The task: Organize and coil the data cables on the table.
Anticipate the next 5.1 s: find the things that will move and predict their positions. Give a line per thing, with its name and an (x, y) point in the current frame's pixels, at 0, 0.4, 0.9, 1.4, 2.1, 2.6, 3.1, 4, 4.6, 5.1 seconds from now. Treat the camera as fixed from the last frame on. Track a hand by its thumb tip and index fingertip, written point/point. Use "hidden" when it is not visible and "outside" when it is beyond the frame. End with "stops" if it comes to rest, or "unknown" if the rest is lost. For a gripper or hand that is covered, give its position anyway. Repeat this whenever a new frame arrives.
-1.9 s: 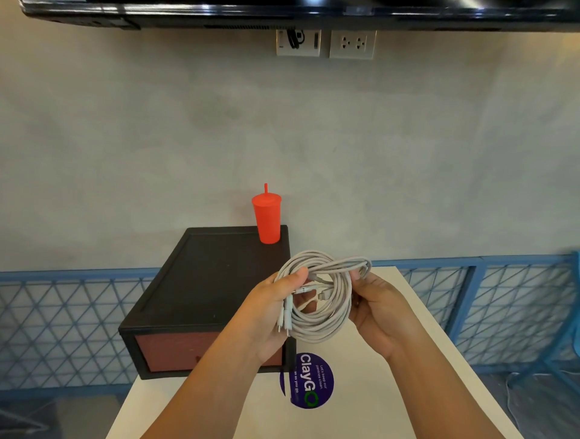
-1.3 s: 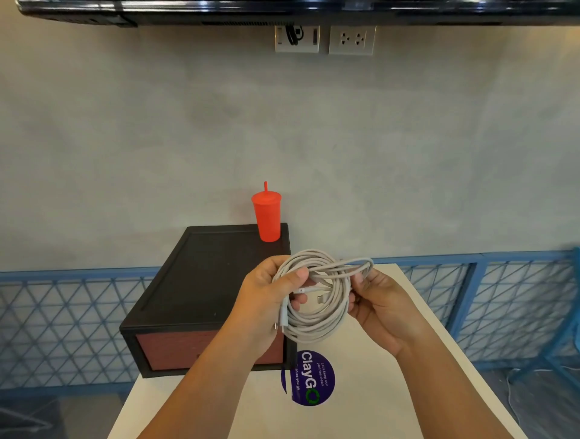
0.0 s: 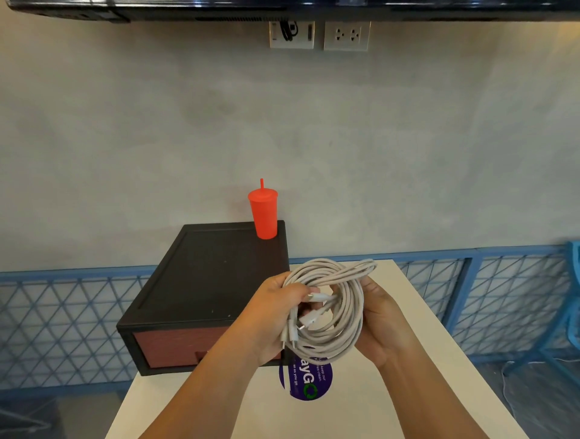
coiled white data cables: (324, 310) (325, 312) (318, 307) (320, 305) (299, 308) (261, 315) (277, 324) (279, 325) (293, 331) (301, 321)
left hand: (318, 290)/(332, 288) (323, 291)/(335, 284) (306, 282)/(320, 283) (312, 295)/(319, 297) (299, 302)/(300, 304) (247, 306)/(240, 307) (267, 326)/(278, 293) (262, 311)/(266, 299) (286, 357)/(306, 315) (299, 326)/(305, 311)
right hand: (345, 277)/(313, 272) (349, 275)/(314, 271) (362, 293)/(324, 274) (307, 315)/(304, 287) (300, 309)/(303, 305) (301, 335)/(303, 343) (286, 353)/(278, 299) (271, 331)/(277, 327) (302, 303)/(307, 241) (313, 288)/(304, 286)

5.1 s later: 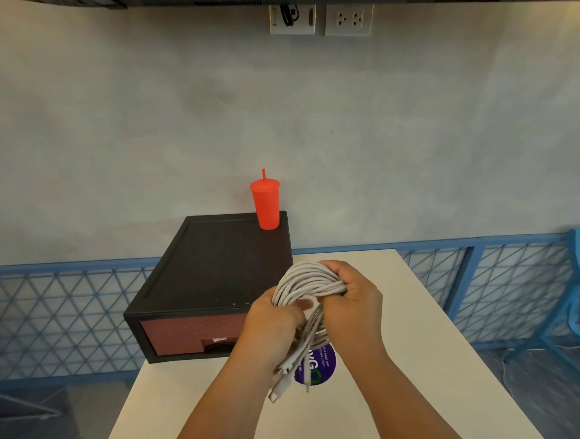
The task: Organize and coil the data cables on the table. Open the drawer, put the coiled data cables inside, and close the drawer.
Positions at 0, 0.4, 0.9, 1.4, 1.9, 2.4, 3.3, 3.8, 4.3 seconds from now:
coiled white data cables: (306, 306) (300, 297) (302, 325) (318, 339) (328, 370) (355, 397) (321, 389) (317, 396) (317, 396)
left hand: (304, 311)/(310, 297) (296, 294)/(299, 279) (291, 335)/(307, 309) (272, 311)/(313, 311) (317, 373)/(326, 354) (340, 393)/(343, 378) (319, 390)/(313, 366) (246, 370)/(253, 354) (180, 307)/(191, 296)
right hand: (318, 274)/(309, 271) (308, 272)/(310, 248) (308, 294)/(303, 297) (321, 329)/(321, 315) (333, 360)/(325, 348) (367, 394)/(363, 390) (332, 384)/(329, 384) (336, 379)/(348, 366) (226, 326)/(229, 336)

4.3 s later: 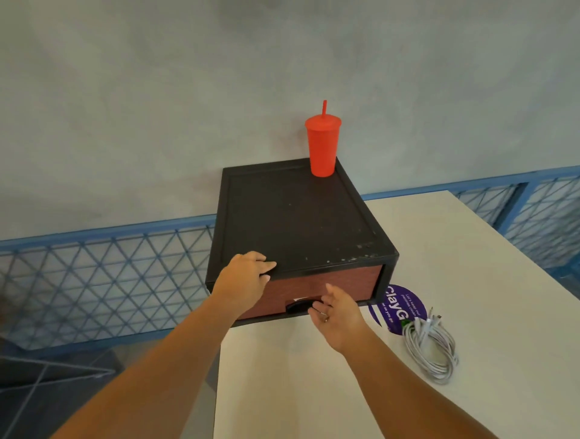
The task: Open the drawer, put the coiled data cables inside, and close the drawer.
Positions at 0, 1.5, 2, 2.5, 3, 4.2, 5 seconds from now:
coiled white data cables: (430, 348) (430, 348) (430, 348) (443, 350) (464, 303) (327, 329) (344, 343)
reddish-brown plastic drawer: (304, 292) (321, 385) (324, 370) stops
left hand: (268, 270)/(274, 257) (266, 274)/(270, 258) (346, 304)/(330, 267) (439, 314)/(421, 284) (443, 292)/(406, 263) (311, 337)/(316, 313) (314, 343)/(289, 308)
right hand: (322, 286)/(319, 296) outside (458, 412)/(458, 414) (439, 355)/(448, 360) (455, 315)/(453, 314) (332, 335)/(329, 327) (341, 321)/(343, 289)

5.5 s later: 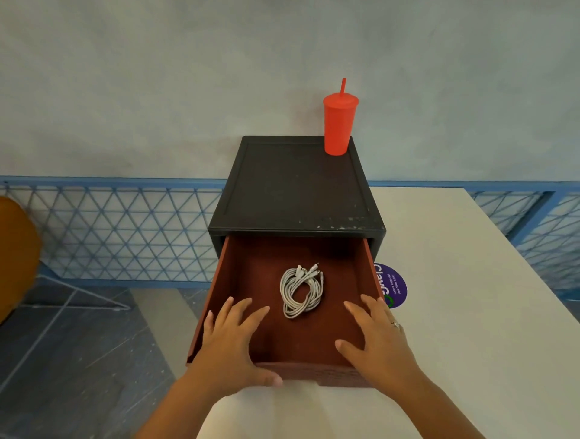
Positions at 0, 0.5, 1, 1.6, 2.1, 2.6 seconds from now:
reddish-brown plastic drawer: (295, 321) (297, 319) (296, 293) (298, 262) (297, 252) (296, 250)
left hand: (290, 382)/(269, 299) (272, 364)/(242, 285) (272, 314)/(251, 243) (271, 275)/(260, 231) (264, 258)/(258, 226) (264, 256)/(264, 220)
right hand: (330, 332)/(344, 292) (331, 365)/(345, 290) (327, 314)/(338, 252) (329, 277)/(335, 233) (343, 277)/(336, 233) (333, 265)/(330, 225)

